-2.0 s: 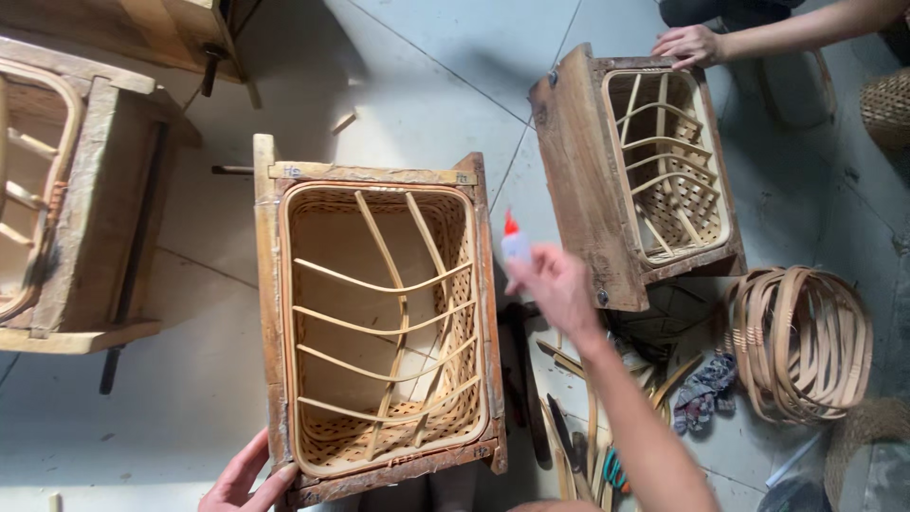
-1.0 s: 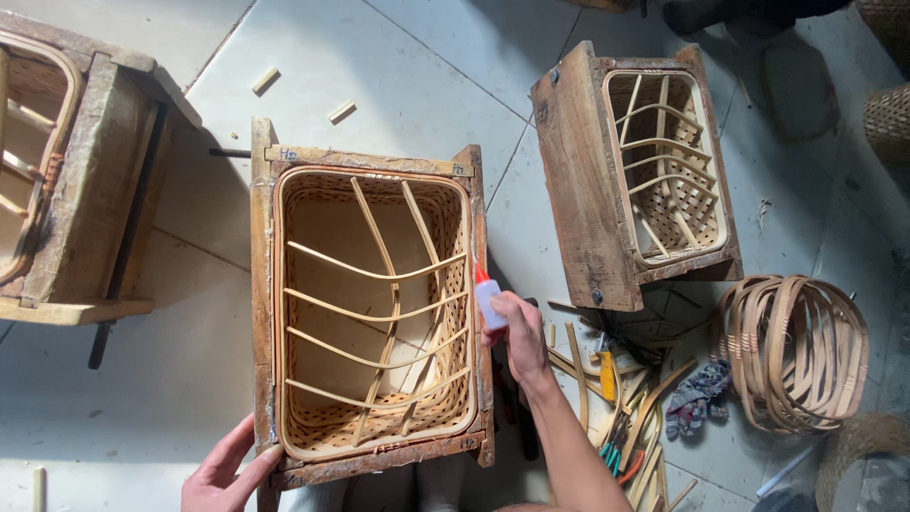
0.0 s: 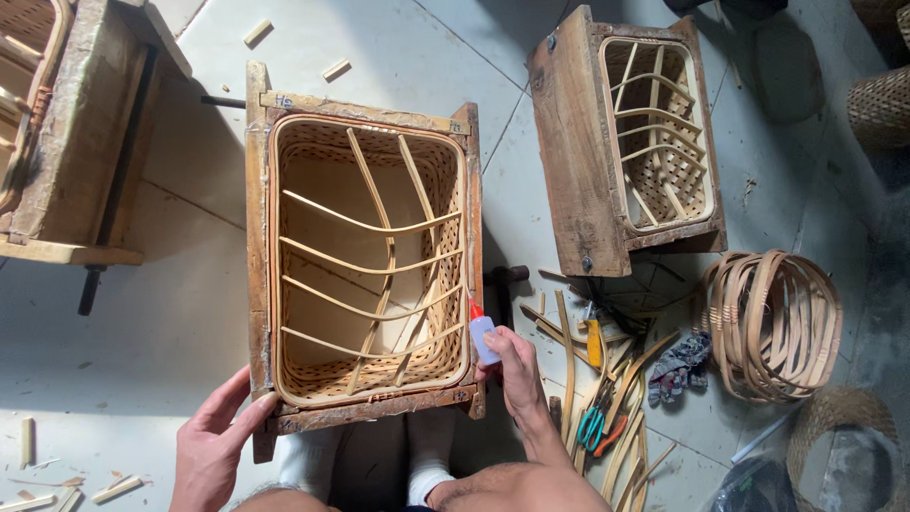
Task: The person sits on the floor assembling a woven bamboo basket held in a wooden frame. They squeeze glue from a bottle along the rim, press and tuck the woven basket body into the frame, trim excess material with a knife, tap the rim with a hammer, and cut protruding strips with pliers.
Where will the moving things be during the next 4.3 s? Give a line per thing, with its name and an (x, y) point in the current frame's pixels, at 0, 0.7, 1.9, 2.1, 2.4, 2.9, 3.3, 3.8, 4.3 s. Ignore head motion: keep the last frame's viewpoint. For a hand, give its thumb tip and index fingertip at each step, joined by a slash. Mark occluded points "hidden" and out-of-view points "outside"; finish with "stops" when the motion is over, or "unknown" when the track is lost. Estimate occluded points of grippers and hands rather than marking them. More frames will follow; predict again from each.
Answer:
white glue bottle with red nozzle: (483, 337) (492, 401) (476, 414) (476, 417) (453, 418) (404, 430) (369, 436) (335, 443) (293, 371)
wooden frame holding a woven bamboo basket: (367, 259) (369, 263) (366, 261) (367, 261) (362, 261) (341, 265) (334, 265) (328, 266) (323, 267)
left hand: (265, 404)/(252, 369) (269, 408)/(260, 372) (280, 433)/(254, 386) (284, 433)/(257, 387) (276, 431)/(250, 387) (253, 439)/(225, 395) (246, 444)/(217, 401) (238, 447)/(210, 403) (208, 433)/(207, 393)
right hand: (493, 335)/(483, 349) (499, 403)/(491, 412) (487, 430)/(484, 398) (486, 431)/(483, 400) (464, 432)/(456, 403) (417, 444)/(407, 413) (386, 449)/(375, 422) (353, 454)/(345, 430) (315, 373)/(289, 351)

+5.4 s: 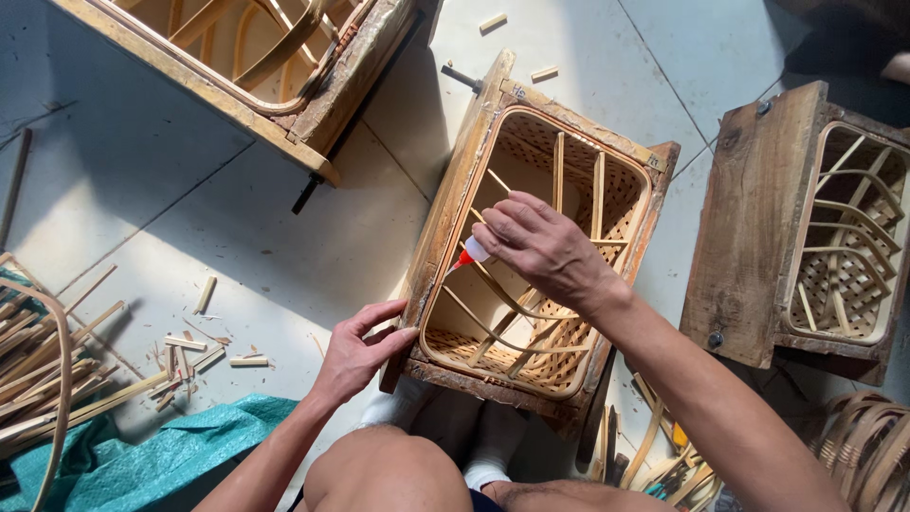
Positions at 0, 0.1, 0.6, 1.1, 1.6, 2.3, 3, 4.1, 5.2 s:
white glue bottle with red nozzle: (475, 249) (474, 247) (504, 189) (543, 111) (590, 82) (625, 132) (683, 176) (643, 279) (651, 299)
wooden frame holding a woven bamboo basket: (533, 249) (531, 243) (534, 219) (545, 185) (557, 182) (580, 203) (619, 217) (621, 237) (613, 241)
left hand: (408, 334)/(407, 303) (407, 331)/(407, 300) (411, 322)/(408, 293) (415, 307)/(410, 279) (414, 312)/(411, 282) (418, 317)/(414, 288) (531, 99)/(527, 92) (542, 110)/(535, 104) (534, 107)/(530, 104)
right hand: (497, 241)/(478, 223) (493, 238)/(475, 220) (524, 169)/(506, 153) (573, 79)/(555, 61) (612, 65)/(612, 33) (645, 132)/(659, 96) (717, 179)/(738, 149) (689, 273)/(667, 287) (684, 301)/(669, 297)

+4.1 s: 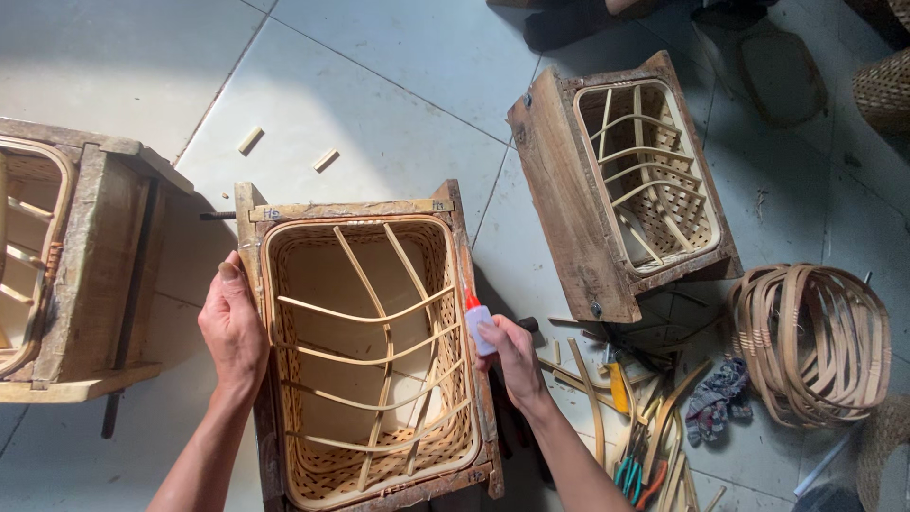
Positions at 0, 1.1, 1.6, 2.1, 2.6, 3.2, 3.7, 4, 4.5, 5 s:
white glue bottle with red nozzle: (481, 327) (500, 342) (513, 257) stops
wooden frame holding a woven bamboo basket: (370, 356) (367, 359) (371, 333) (370, 328) (371, 341) (385, 321) (365, 336) (373, 316) stops
dark-bladed knife: hidden hidden hidden hidden hidden hidden (578, 484) (578, 484) (560, 461) (557, 454)
left hand: (228, 269)/(242, 251) (215, 273)/(235, 256) (221, 232)/(264, 241) (236, 195)/(270, 221) (97, 206)/(206, 181) (332, 482)/(309, 450) (307, 507)/(302, 481) outside (409, 495)/(400, 449) (401, 496)/(393, 461)
right hand: (486, 327)/(482, 343) (498, 354)/(492, 349) (498, 248)/(518, 239) (465, 201)/(437, 216) (564, 216)/(523, 201) (490, 454)/(486, 430) (456, 472)/(459, 449) (545, 493)/(551, 470) (558, 469)/(565, 447) (556, 461)/(563, 440)

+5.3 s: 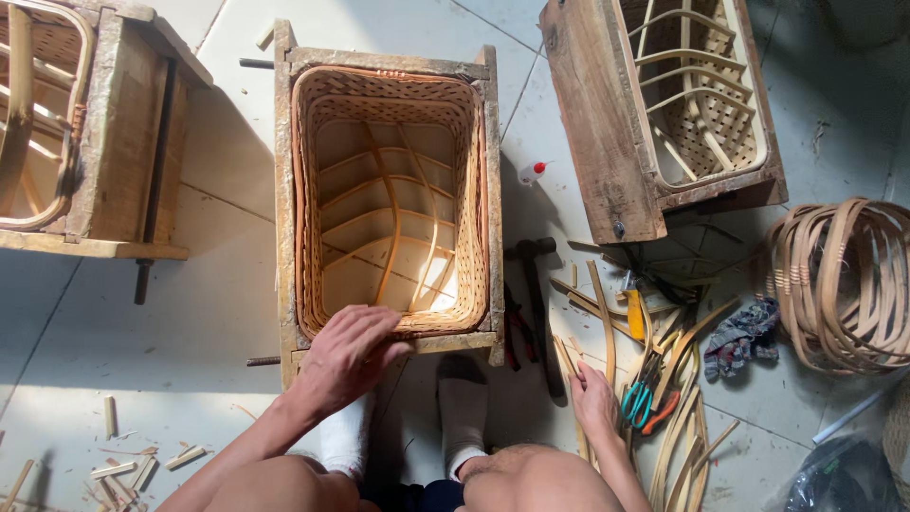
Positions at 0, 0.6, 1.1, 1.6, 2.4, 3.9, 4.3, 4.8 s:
wooden frame holding a woven bamboo basket: (390, 203) (390, 203) (390, 203) (390, 203) (394, 189) (395, 175) stops
left hand: (406, 349)/(395, 314) (376, 176)/(378, 154) (384, 159)/(382, 167) (378, 172)/(374, 181) (391, 284)/(376, 288) (314, 318)/(305, 288) stops
right hand: (570, 371)/(577, 356) (475, 209)/(471, 182) (401, 137)/(397, 97) (409, 150)/(407, 131) (447, 306)/(445, 304) (446, 300)/(443, 300) (419, 296)/(426, 301) (422, 302)/(425, 308)

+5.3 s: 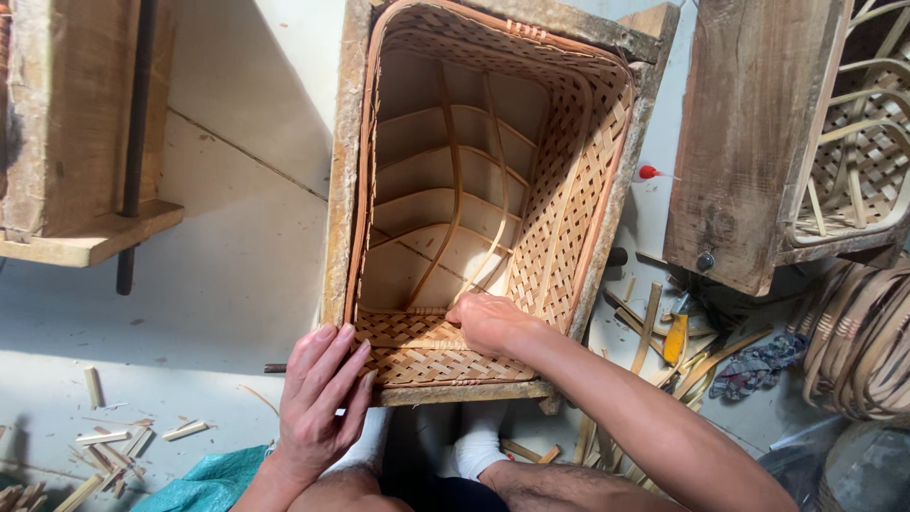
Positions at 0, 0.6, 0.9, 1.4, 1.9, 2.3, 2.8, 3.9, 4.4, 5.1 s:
wooden frame holding a woven bamboo basket: (486, 192) (478, 194) (467, 193) (455, 190) (456, 192) (466, 191) (473, 210) (465, 230) (476, 230) (462, 228)
left hand: (365, 372)/(362, 346) (391, 376)/(413, 342) (441, 350)/(437, 342) (465, 330)/(468, 329) (469, 329)/(474, 327) (472, 323)/(468, 326) (467, 345)/(468, 340) (405, 428)/(391, 405) (403, 431)/(393, 403) (382, 419)/(389, 394)
right hand: (473, 315)/(450, 314) (494, 304)/(494, 305) (486, 311)/(488, 314) (488, 316)/(488, 312) (475, 307)/(480, 299) (482, 318)/(488, 308) (489, 341)/(488, 334) (485, 351)/(480, 333) (589, 350)/(595, 321) (600, 343)/(603, 316)

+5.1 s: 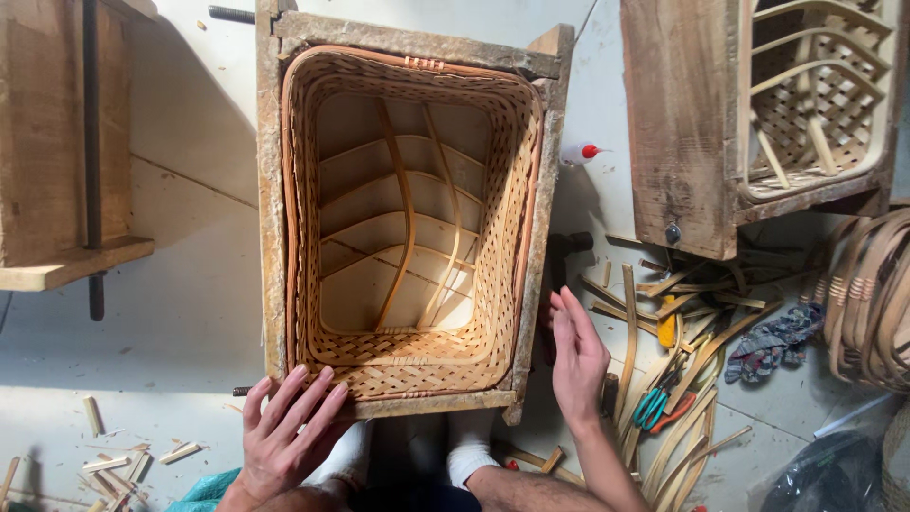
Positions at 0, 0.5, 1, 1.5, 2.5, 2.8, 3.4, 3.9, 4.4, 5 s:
wooden frame holding a woven bamboo basket: (409, 220) (395, 237) (400, 234) (411, 231) (420, 204) (405, 202) (443, 255) (418, 241) (408, 210) (406, 196)
dark-bladed knife: (609, 398) (609, 398) (609, 398) (609, 398) (609, 398) (609, 398) (609, 398) (590, 383) (620, 408) (530, 379)
left hand: (340, 411)/(340, 383) (344, 424)/(328, 396) (293, 380)/(277, 331) (301, 371)/(280, 329) (352, 380)/(328, 359) (347, 393)/(364, 370) (430, 398)/(438, 346) (453, 413)/(470, 356) (464, 392)/(474, 347) (463, 380)/(492, 339)
right hand: (563, 319)/(567, 293) (562, 407)/(577, 381) (594, 363)/(604, 338) (492, 419)/(512, 384) (544, 387)/(560, 354) (550, 399)/(564, 375) (625, 424)/(623, 417) (584, 404)/(600, 392) (618, 438)/(624, 409) (559, 428)/(549, 378)

